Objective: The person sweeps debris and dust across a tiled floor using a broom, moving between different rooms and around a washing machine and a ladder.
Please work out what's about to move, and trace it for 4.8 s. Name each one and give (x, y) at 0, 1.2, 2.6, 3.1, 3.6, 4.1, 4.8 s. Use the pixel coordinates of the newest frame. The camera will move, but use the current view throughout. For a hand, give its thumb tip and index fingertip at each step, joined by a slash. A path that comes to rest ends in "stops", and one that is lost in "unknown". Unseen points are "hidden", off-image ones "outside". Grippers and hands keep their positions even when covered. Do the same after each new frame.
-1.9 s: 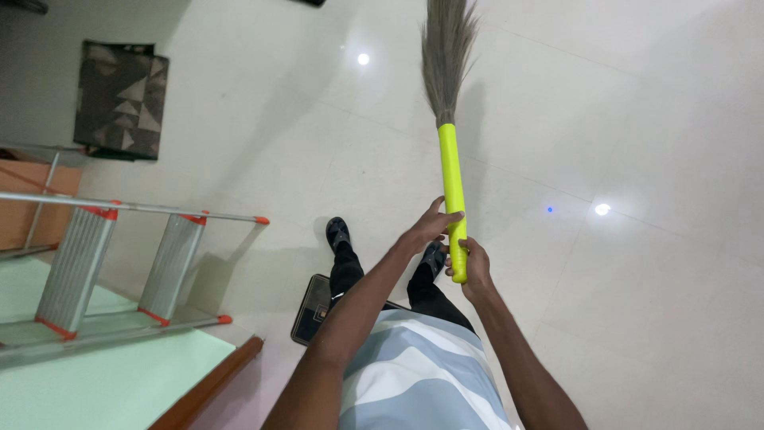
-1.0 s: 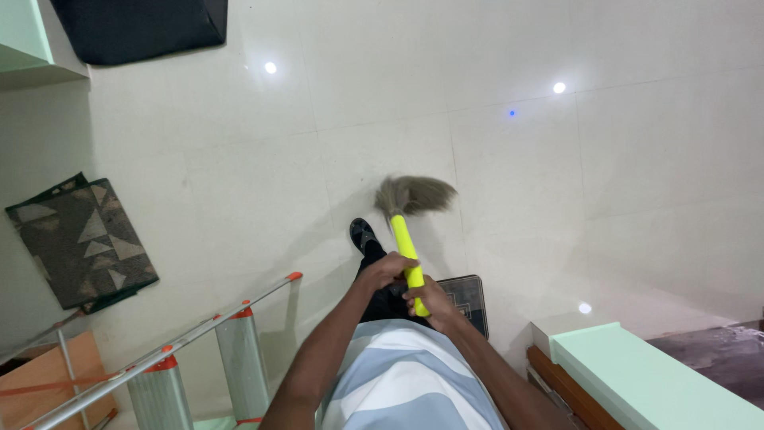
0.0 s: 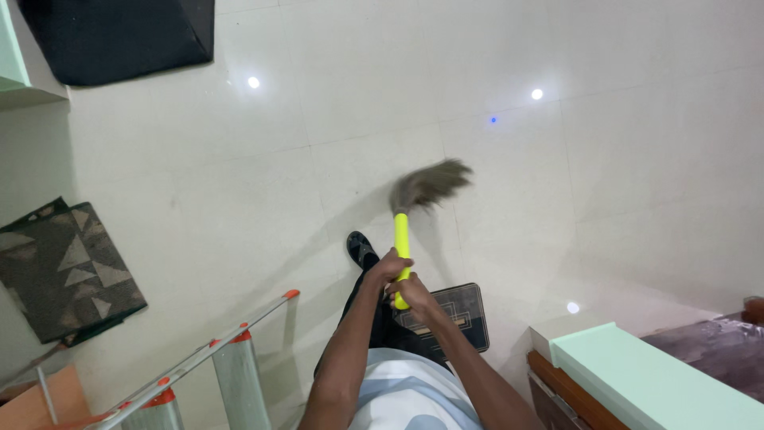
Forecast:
grass broom with yellow handle: (401, 217) (445, 157) (474, 3) (603, 6) outside outside outside
left hand: (415, 259)/(406, 253) (471, 207)/(461, 204) (508, 61)/(468, 57) (600, 105)/(592, 104) (547, 50)/(534, 40) (621, 9)/(566, 2) outside
right hand: (388, 287)/(389, 282) (466, 227)/(461, 221) (535, 58)/(520, 52) (602, 76)/(605, 79) (566, 45)/(562, 42) outside outside

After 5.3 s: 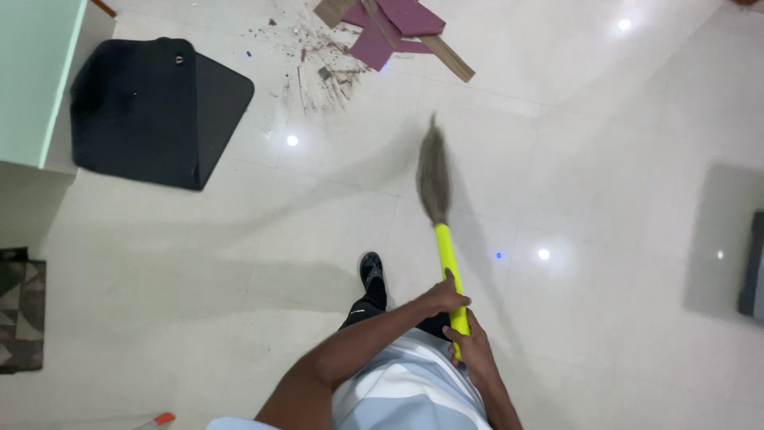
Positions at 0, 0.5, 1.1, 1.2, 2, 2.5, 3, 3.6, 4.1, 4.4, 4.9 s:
grass broom with yellow handle: (442, 231) (418, 197) (404, 265) (426, 272) (397, 180) (380, 268) (354, 162) (290, 338) (265, 218) (225, 174) (140, 349)
left hand: (469, 301)/(442, 268) (469, 234)/(437, 227) (458, 256)/(459, 255) (469, 248)/(473, 248) (476, 190)/(464, 196) (425, 239)/(431, 240) (418, 175)/(407, 174) (329, 287)/(326, 288) (309, 210)/(314, 212) (270, 181)/(274, 181) (200, 304)/(203, 309)
right hand: (443, 327)/(449, 304) (465, 261)/(460, 249) (481, 265)/(460, 250) (495, 258)/(473, 242) (508, 213)/(481, 184) (437, 249)/(432, 250) (406, 210)/(404, 193) (329, 292)/(313, 287) (298, 237)/(301, 236) (251, 222)/(248, 217) (199, 303)/(188, 295)

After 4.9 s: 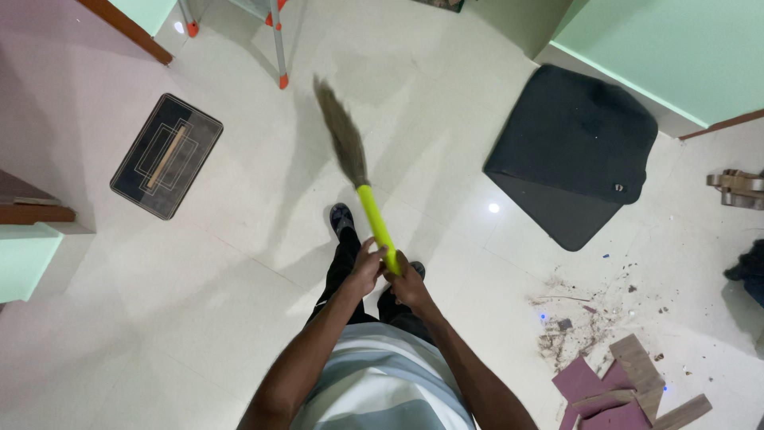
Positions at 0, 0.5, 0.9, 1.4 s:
grass broom with yellow handle: (363, 189) (380, 178) (442, 215) (357, 80)
left hand: (386, 248)/(380, 238) (397, 229)/(400, 227) (425, 246)/(426, 248) (368, 150)/(366, 142)
right hand: (390, 275)/(399, 251) (389, 241)/(398, 236) (404, 239)/(403, 245) (349, 145)/(371, 134)

